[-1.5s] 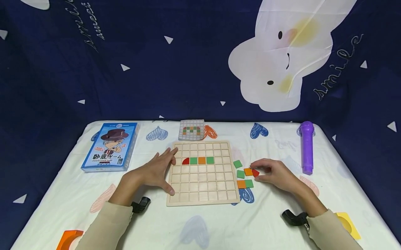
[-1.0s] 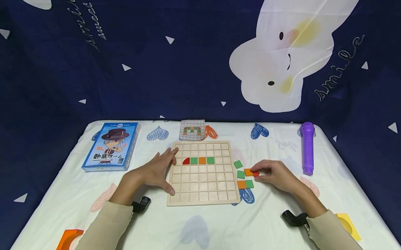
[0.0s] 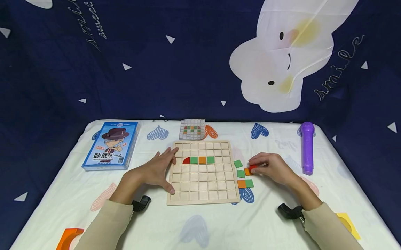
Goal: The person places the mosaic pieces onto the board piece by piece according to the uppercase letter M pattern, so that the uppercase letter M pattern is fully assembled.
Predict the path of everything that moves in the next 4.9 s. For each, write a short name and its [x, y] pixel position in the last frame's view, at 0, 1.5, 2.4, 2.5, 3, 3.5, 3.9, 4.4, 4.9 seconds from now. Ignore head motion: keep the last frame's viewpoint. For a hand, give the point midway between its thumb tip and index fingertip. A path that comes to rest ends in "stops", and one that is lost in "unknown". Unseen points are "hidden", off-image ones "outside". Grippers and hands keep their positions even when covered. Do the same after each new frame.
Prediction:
red quarter-circle tile: [253, 167] [218, 159] stops
left hand: [172, 170] [172, 171] [172, 171] [171, 171] [172, 177] [172, 170] [172, 171] [172, 177] [170, 180]
right hand: [246, 169] [216, 161] [213, 163] [212, 163] [213, 163] [223, 158] [234, 165] [234, 169] [235, 171]

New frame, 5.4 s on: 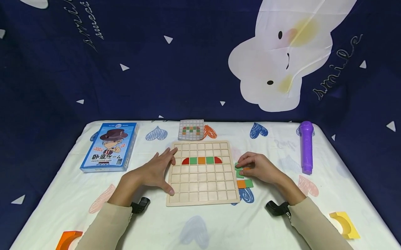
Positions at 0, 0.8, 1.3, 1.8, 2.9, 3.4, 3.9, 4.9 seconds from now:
green square tile: [239, 167] [232, 164] [214, 166] [196, 169] [184, 169] stops
right hand: [234, 172] [228, 165] [209, 168] [192, 172] [179, 172] [179, 172] [179, 173] [187, 173]

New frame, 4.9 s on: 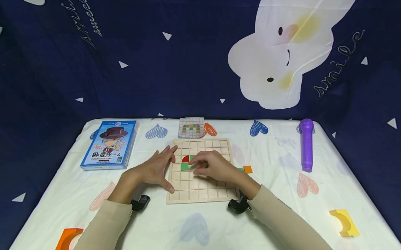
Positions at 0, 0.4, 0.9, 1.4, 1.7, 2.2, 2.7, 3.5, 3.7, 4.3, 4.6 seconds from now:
orange square tile: [247, 169] [247, 169] [247, 169] [247, 169] [248, 170] [249, 172] [250, 175] [241, 171] [232, 170] [207, 174] [196, 174]
right hand: [187, 171] [209, 169] [237, 169] [243, 174] [243, 175] [243, 177] [243, 178] [234, 173] [226, 172] [202, 177] [192, 177]

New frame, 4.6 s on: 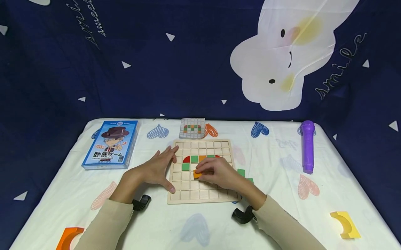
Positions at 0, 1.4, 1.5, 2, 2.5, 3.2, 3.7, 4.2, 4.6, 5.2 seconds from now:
orange square tile: [197, 174] [185, 176] stops
right hand: [193, 177] [180, 180] [180, 180] [180, 181] [180, 181] [204, 174] [228, 172] [237, 176] stops

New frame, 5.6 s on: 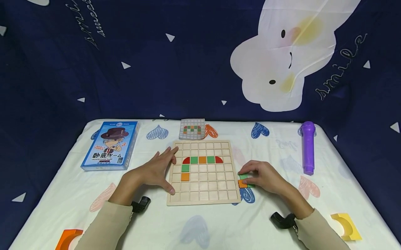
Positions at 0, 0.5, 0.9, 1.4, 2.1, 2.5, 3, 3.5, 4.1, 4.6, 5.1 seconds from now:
green square tile: [243, 176] [243, 176] [241, 172] [224, 171] [206, 168] stops
left hand: [173, 171] [172, 170] [172, 170] [172, 170] [172, 178] [171, 180] [171, 180] [171, 180] [171, 180] [171, 180] [172, 171]
right hand: [236, 179] [237, 179] [234, 173] [220, 173] [201, 170] [199, 169] [197, 171] [198, 172] [198, 172] [206, 169] [230, 171]

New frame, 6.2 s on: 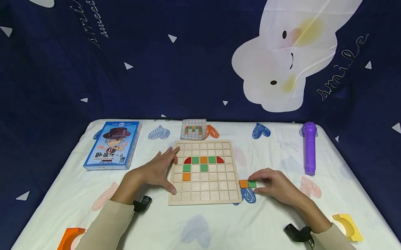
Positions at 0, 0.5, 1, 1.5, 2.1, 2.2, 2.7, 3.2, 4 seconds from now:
green square tile: [252, 184] [252, 183] [247, 175] [235, 170] [224, 168] stops
left hand: [174, 170] [173, 176] [172, 179] [172, 180] [172, 180] [172, 180] [173, 179] [173, 179] [174, 173]
right hand: [248, 187] [248, 186] [244, 177] [231, 173] [220, 170] [219, 170] [216, 170] [216, 171] [222, 172]

